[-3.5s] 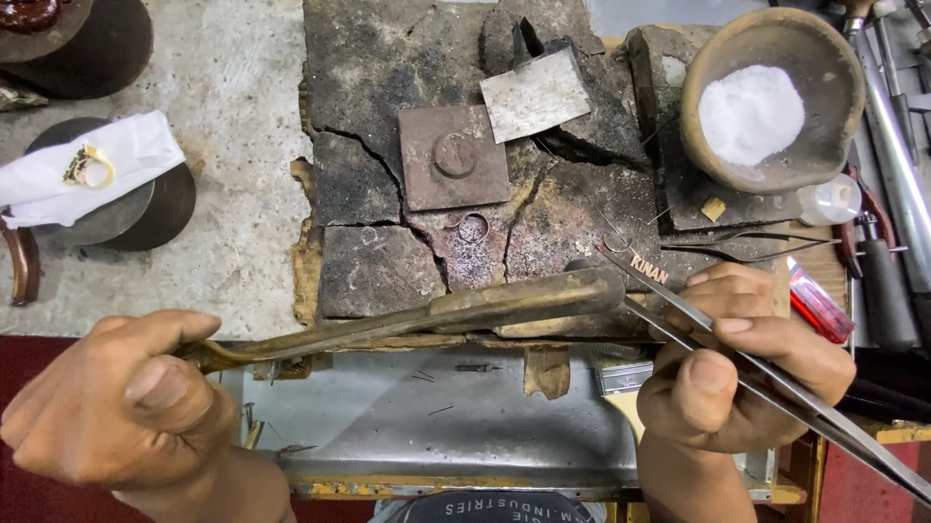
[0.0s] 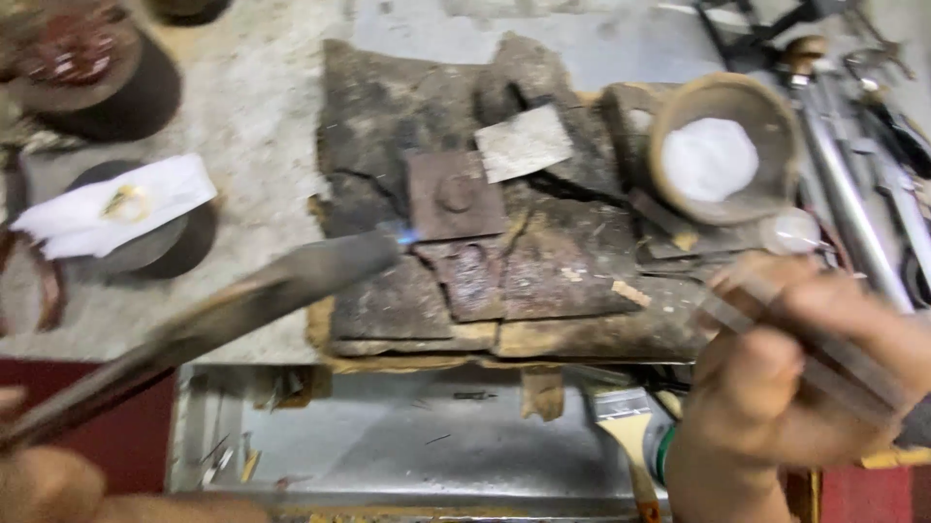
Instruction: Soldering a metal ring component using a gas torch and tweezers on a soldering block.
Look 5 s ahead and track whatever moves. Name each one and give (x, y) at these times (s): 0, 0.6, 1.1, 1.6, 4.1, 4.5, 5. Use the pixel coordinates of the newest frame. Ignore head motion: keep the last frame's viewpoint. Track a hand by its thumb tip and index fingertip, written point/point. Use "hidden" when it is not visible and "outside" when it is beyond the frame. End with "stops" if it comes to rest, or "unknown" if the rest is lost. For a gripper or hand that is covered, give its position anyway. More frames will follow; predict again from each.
brass gas torch: (189, 331) (308, 328) (303, 333) (304, 336) (275, 366) (296, 376) (312, 366)
long steel tweezers: (807, 349) (641, 362) (637, 356) (638, 358) (749, 374) (642, 369) (632, 355)
left hand: (7, 480)/(75, 426) (35, 394)/(115, 354) (6, 411)/(106, 363) (4, 417)/(107, 355) outside/(76, 406) (7, 467)/(80, 385) (9, 453)/(95, 371)
right hand: (777, 296)/(802, 259) (578, 341)/(618, 302) (574, 337)/(609, 297) (576, 341)/(613, 302) (698, 349)/(737, 313) (606, 350)/(642, 330) (593, 339)/(632, 314)

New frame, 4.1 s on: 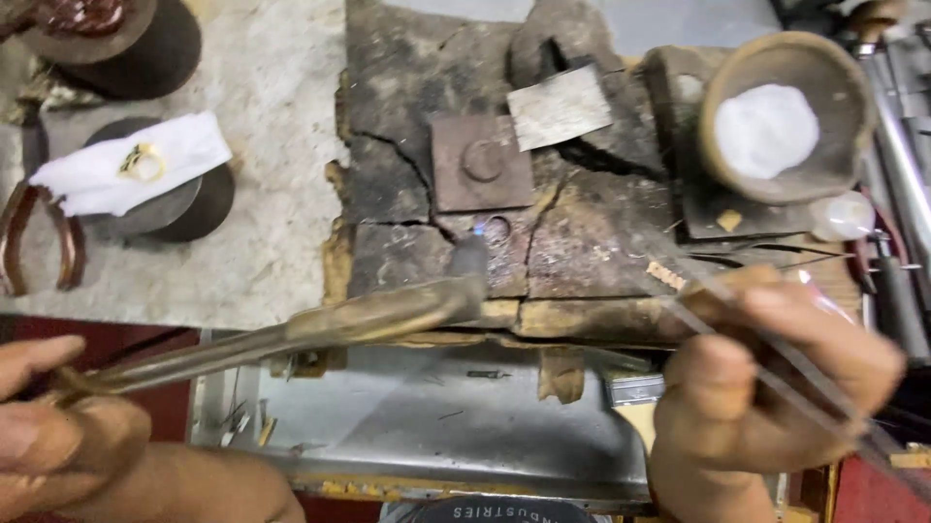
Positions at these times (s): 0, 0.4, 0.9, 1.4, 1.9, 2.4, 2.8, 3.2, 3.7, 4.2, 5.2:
brass gas torch: (276, 338) (297, 350) (312, 341) (315, 334) (297, 367) (304, 362) (362, 256) (231, 298) (277, 294) (294, 314) (290, 331)
long steel tweezers: (786, 375) (661, 362) (651, 347) (653, 346) (656, 346) (655, 349) (741, 355) (674, 367) (663, 356) stops
left hand: outside/(76, 370) outside/(80, 349) outside/(94, 336) (27, 389)/(100, 322) outside/(81, 352) outside/(89, 348) outside/(42, 381) outside/(13, 352) outside/(64, 317) outside/(86, 317) outside/(80, 316)
right hand: (728, 344)/(776, 306) (622, 340)/(664, 319) (608, 327)/(653, 302) (606, 321)/(649, 299) (612, 324)/(652, 301) (610, 324)/(652, 301) (677, 319)/(681, 334) (619, 331)/(644, 303) (606, 315)/(634, 291) stops

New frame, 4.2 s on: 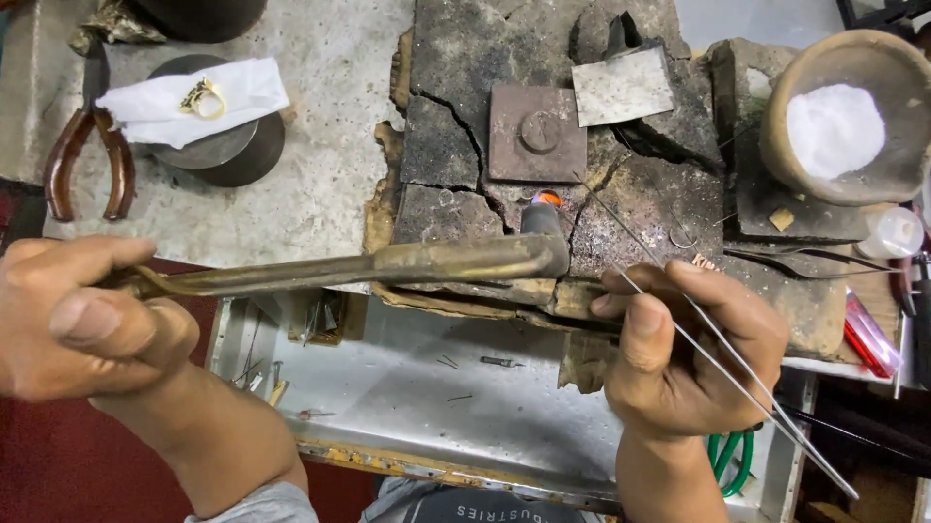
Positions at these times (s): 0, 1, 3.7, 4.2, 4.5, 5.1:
brass gas torch: (335, 272) (326, 290) (248, 293) (344, 285) (343, 285) (325, 306)
long steel tweezers: (713, 344) (710, 342) outside (707, 360) (700, 345) (701, 341)
left hand: (53, 295)/(140, 250) (48, 304)/(133, 249) (78, 287)/(73, 296) (70, 319)/(149, 257) (71, 315)/(144, 260) (56, 325)/(115, 282)
right hand: (654, 296)/(692, 278) (650, 295)/(690, 275) outside (656, 319)/(701, 305) (650, 305)/(689, 287) (654, 301)/(696, 285)

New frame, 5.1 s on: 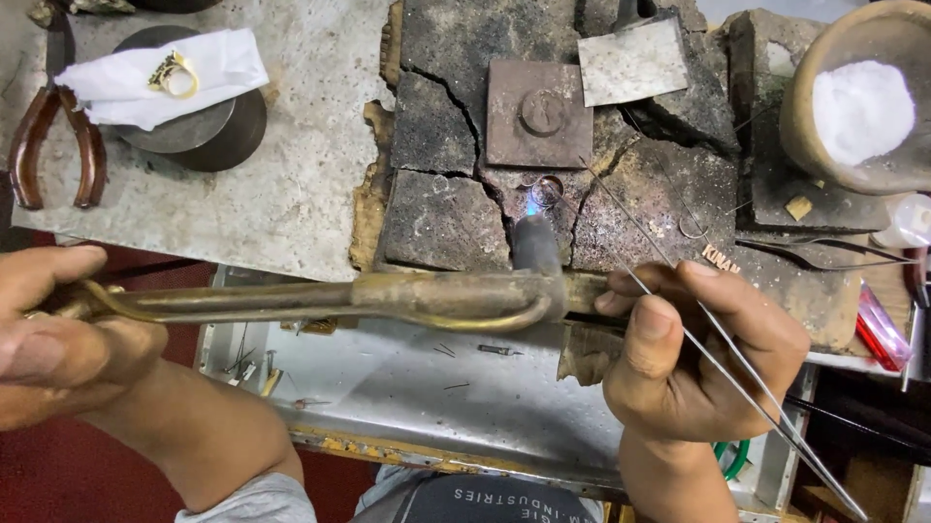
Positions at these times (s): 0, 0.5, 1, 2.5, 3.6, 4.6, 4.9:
brass gas torch: (313, 301) (325, 292) (323, 273) (325, 270) (333, 265) (315, 283) (313, 283)
left hand: (8, 329)/(82, 277) (27, 321)/(96, 254) (15, 307)/(114, 249) (27, 297)/(122, 243) (54, 287)/(141, 237) (18, 306)/(110, 249) (15, 310)/(108, 257)
right hand: (665, 302)/(711, 283) (664, 301)/(710, 283) (661, 297)/(702, 278) (653, 297)/(695, 272) (688, 312)/(728, 297) (658, 288)/(696, 270) (653, 288)/(695, 266)

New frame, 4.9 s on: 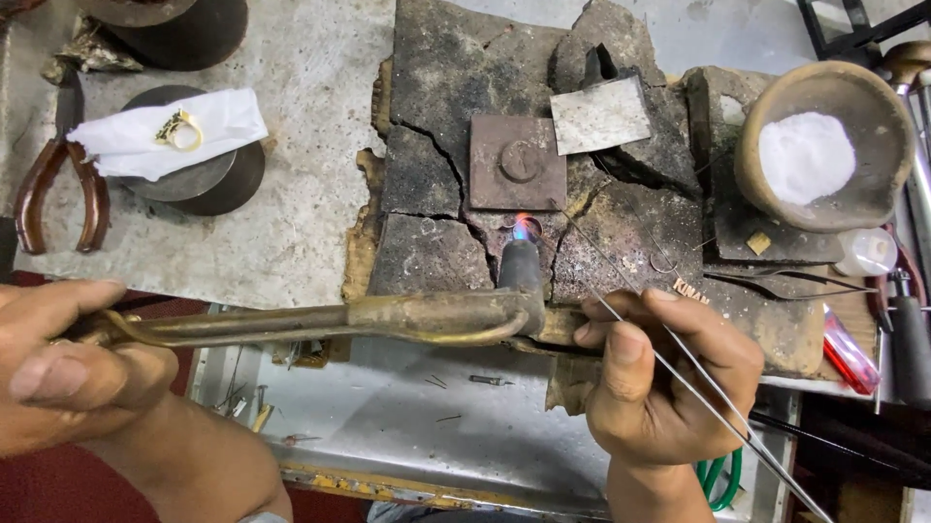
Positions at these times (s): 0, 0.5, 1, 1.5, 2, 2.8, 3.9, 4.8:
brass gas torch: (308, 323) (306, 330) (304, 330) (306, 327) (303, 336) (299, 346) (304, 338) (311, 335)
long steel tweezers: (691, 373) (688, 375) (688, 373) (686, 371) (689, 375) (705, 387) (727, 376) (701, 364)
left hand: (22, 360)/(110, 303) (30, 362)/(102, 302) (25, 367)/(102, 301) (28, 363)/(101, 302) (20, 373)/(101, 308) (16, 383)/(97, 316) (39, 369)/(95, 318) (45, 372)/(104, 316)
right hand: (630, 325)/(668, 303) (630, 327)/(668, 305) (631, 329)/(670, 307) (630, 327)/(666, 305) (632, 329)/(672, 307) (646, 335)/(685, 320) (671, 335)/(711, 315) (640, 328)/(680, 311)

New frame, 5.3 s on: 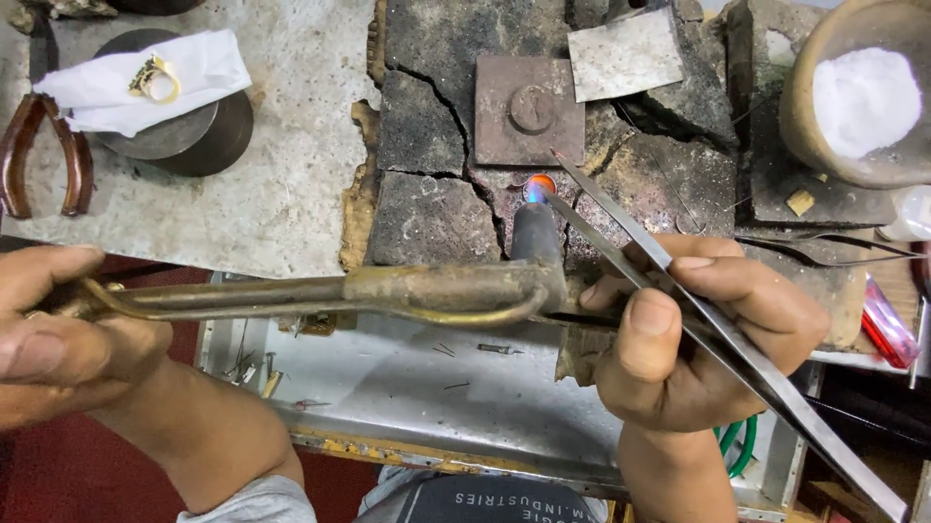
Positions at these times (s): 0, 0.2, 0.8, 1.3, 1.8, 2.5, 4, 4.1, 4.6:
brass gas torch: (308, 296) (309, 299) (308, 301) (298, 315) (285, 320) (300, 308) (317, 287) (315, 285) (298, 306)
long steel tweezers: (727, 337) (725, 336) (723, 334) (736, 343) (733, 348) (734, 344) (712, 343) stops
left hand: (12, 334)/(81, 260) (15, 341)/(84, 278) (2, 339)/(77, 264) outside/(69, 277) outside/(68, 294) (11, 345)/(81, 271) (29, 320)/(97, 256) (22, 311)/(93, 259) (14, 340)/(89, 277)
right hand: (657, 296)/(704, 278) (657, 296)/(705, 278) (657, 297)/(703, 278) (669, 302)/(714, 286) (688, 309)/(725, 296) (695, 314)/(724, 295) (659, 308)/(704, 293) (655, 306)/(700, 291) (654, 305)/(695, 290)

